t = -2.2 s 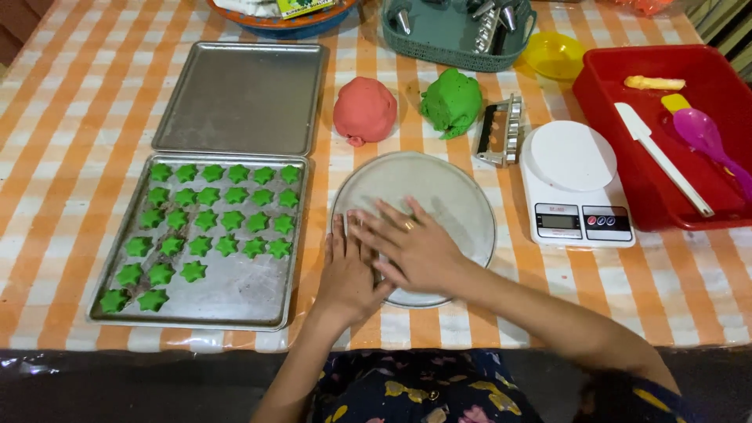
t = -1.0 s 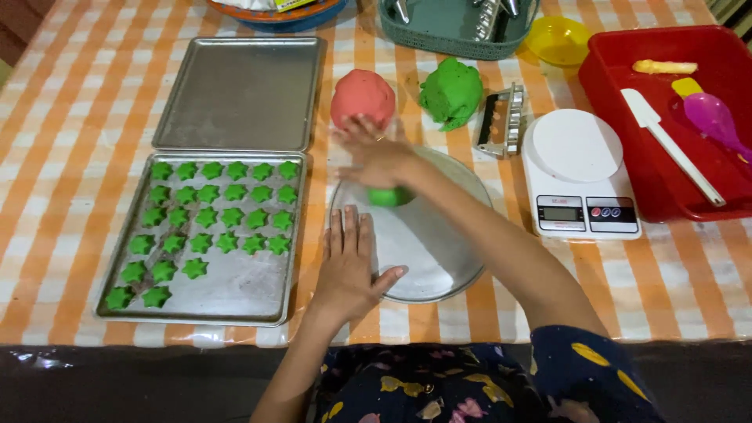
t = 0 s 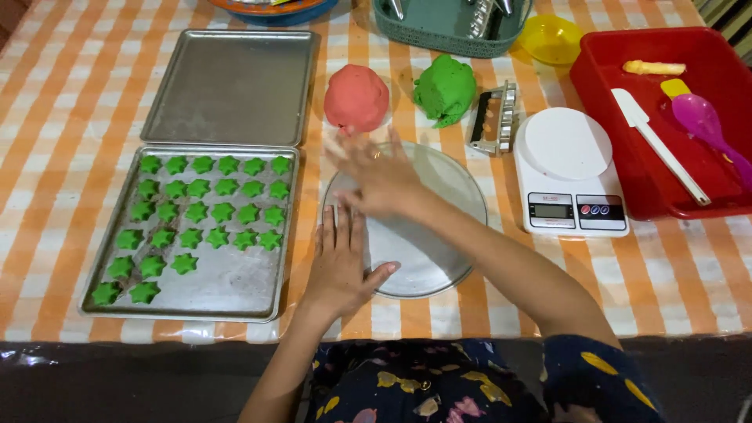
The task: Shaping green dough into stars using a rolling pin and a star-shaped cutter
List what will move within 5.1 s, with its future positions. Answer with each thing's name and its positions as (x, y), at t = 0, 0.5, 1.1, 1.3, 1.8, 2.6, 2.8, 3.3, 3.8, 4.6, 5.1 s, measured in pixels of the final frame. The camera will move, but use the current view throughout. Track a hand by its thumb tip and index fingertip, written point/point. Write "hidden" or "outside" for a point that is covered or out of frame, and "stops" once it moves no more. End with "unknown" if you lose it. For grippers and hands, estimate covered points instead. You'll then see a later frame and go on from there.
small piece of green dough: (419, 207) (421, 199) (407, 175) (426, 190) hidden hidden hidden (403, 234) (401, 219) (399, 198) (432, 209)
right hand: (333, 198)/(328, 154) (415, 191)/(394, 161) (379, 150)/(383, 122) (411, 189)/(406, 140) (345, 208)/(342, 171) (367, 252)/(357, 205) (345, 200)/(351, 167) (388, 254)/(378, 212) (354, 221)/(344, 185) (343, 161)/(351, 118) (414, 182)/(405, 158)

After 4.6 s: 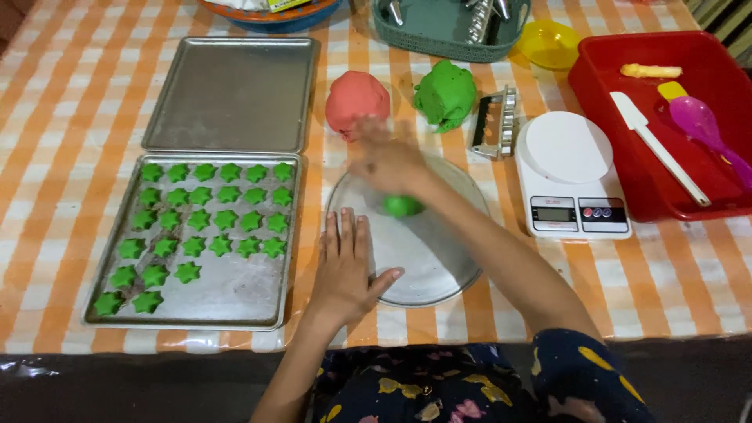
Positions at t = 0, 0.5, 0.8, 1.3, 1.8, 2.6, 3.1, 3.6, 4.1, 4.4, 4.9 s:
small piece of green dough: (402, 203) (435, 214) (412, 211) (412, 210) (411, 209) (411, 209) (417, 204) (421, 218) (417, 206) (412, 211) (412, 211)
steel rolling pin: hidden hidden hidden hidden hidden (643, 152) (642, 145) (644, 141) (658, 103) (650, 82) (411, 186)
left hand: (402, 268)/(361, 221) (401, 269)/(361, 220) (401, 269)/(360, 220) (400, 269)/(359, 222) (403, 269)/(362, 219) (415, 206)/(409, 171) (424, 225)/(436, 182) (439, 243)/(438, 189) (427, 219)/(430, 182) (414, 153)/(405, 112) (371, 195)/(363, 187)
right hand: (346, 167)/(353, 124) (418, 187)/(407, 163) (348, 183)/(350, 166) (355, 219)/(352, 192) (484, 134)/(473, 122) (659, 162)/(652, 170) (653, 160)/(654, 163) (651, 162)/(654, 161) (676, 158)/(683, 142) (654, 138)/(669, 105) (449, 196)/(449, 186)

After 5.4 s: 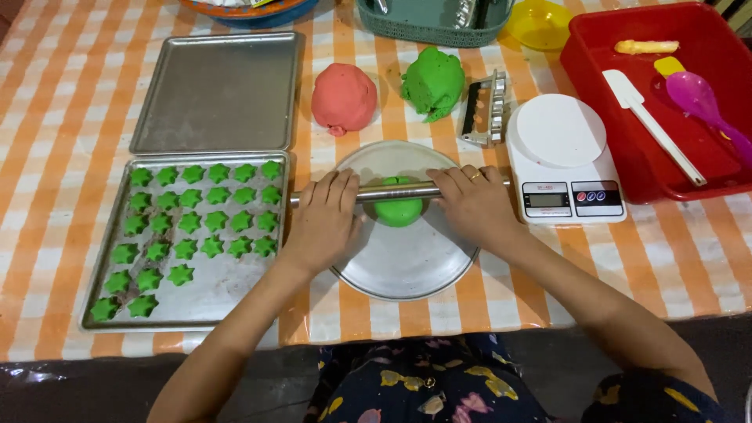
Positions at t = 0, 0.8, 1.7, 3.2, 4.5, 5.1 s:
steel rolling pin: (399, 192) (405, 220) (396, 178) (407, 227) (403, 178) (405, 211)
left hand: (364, 215)/(357, 178) (379, 269)/(361, 219) (374, 156)/(364, 128) (395, 269)/(366, 219) (367, 143)/(360, 122) (378, 217)/(362, 184)
right hand: (435, 196)/(431, 171) (445, 237)/(436, 212) (413, 152)/(410, 119) (438, 222)/(429, 209) (413, 130)/(417, 102) (427, 208)/(430, 179)

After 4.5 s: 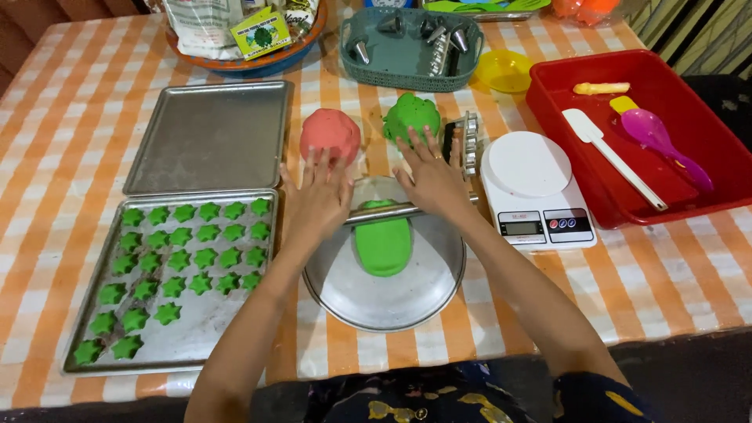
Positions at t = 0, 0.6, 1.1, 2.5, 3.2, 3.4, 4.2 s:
steel rolling pin: (387, 211) (389, 242) (395, 263) (399, 305) (398, 307) (397, 306) (399, 301)
left hand: (352, 180)/(345, 161) (364, 249)/(348, 218) (365, 301)/(351, 258) (382, 203)/(383, 193) (385, 212)/(387, 204) (385, 215)/(390, 206) (390, 267)/(398, 265)
right hand: (393, 167)/(397, 141) (411, 239)/(412, 211) (433, 272)/(421, 245) (437, 291)/(422, 287) (435, 291)/(419, 289) (438, 290)/(419, 286) (436, 292)/(419, 283)

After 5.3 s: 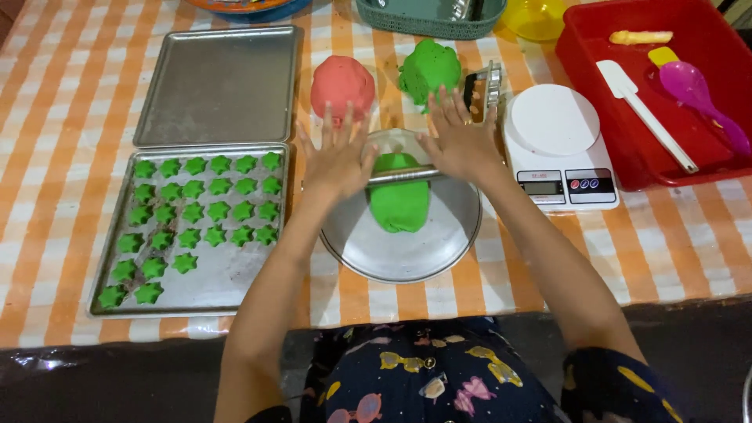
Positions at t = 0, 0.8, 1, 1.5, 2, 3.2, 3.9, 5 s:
steel rolling pin: (402, 175) (406, 193) (408, 201) (409, 216) (402, 175) (404, 182) (413, 219) (405, 183)
left hand: (376, 144)/(367, 116) (372, 177)/(360, 149) (375, 201)/(359, 171) (386, 242)/(360, 204) (373, 139)/(357, 107) (368, 160)/(359, 137) (371, 244)/(356, 205) (379, 166)/(366, 138)
right hand: (416, 131)/(429, 99) (417, 179)/(426, 151) (424, 201)/(430, 164) (438, 225)/(435, 195) (414, 129)/(427, 84) (419, 162)/(423, 144) (447, 241)/(443, 205) (426, 153)/(421, 122)

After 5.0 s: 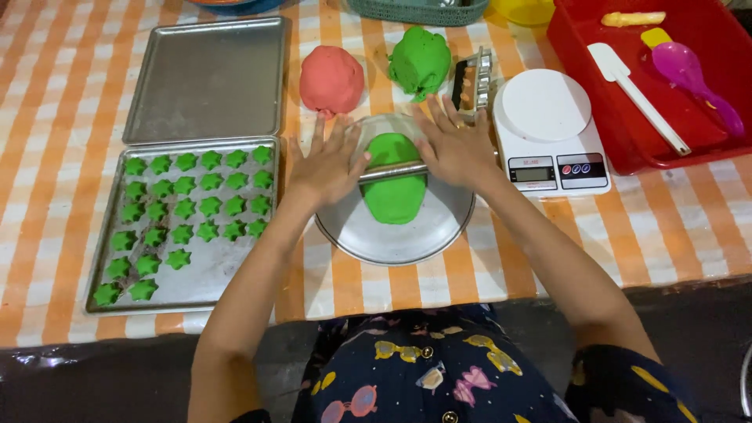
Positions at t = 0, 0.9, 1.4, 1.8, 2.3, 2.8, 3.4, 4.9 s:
steel rolling pin: (395, 170) (390, 144) (393, 136) (535, 38) (615, 66) (598, 57) stops
metal star cutter with black handle: (472, 85) (472, 85) (472, 85) (472, 85) (472, 85) (471, 70) (456, 90) (384, 177)
left hand: (370, 154)/(357, 127) (332, 81)/(336, 76) (400, 240)/(371, 188) (401, 239)/(373, 189) (400, 237)/(378, 189) (402, 240)/(387, 195) (401, 239)/(389, 196) (404, 240)/(369, 193)
right hand: (417, 141)/(412, 109) (415, 112)/(420, 117) (436, 149)/(428, 129) (565, 81)/(556, 56) (631, 104)/(616, 98) (453, 100)/(449, 80) (491, 90)/(472, 75) (403, 210)/(391, 196)

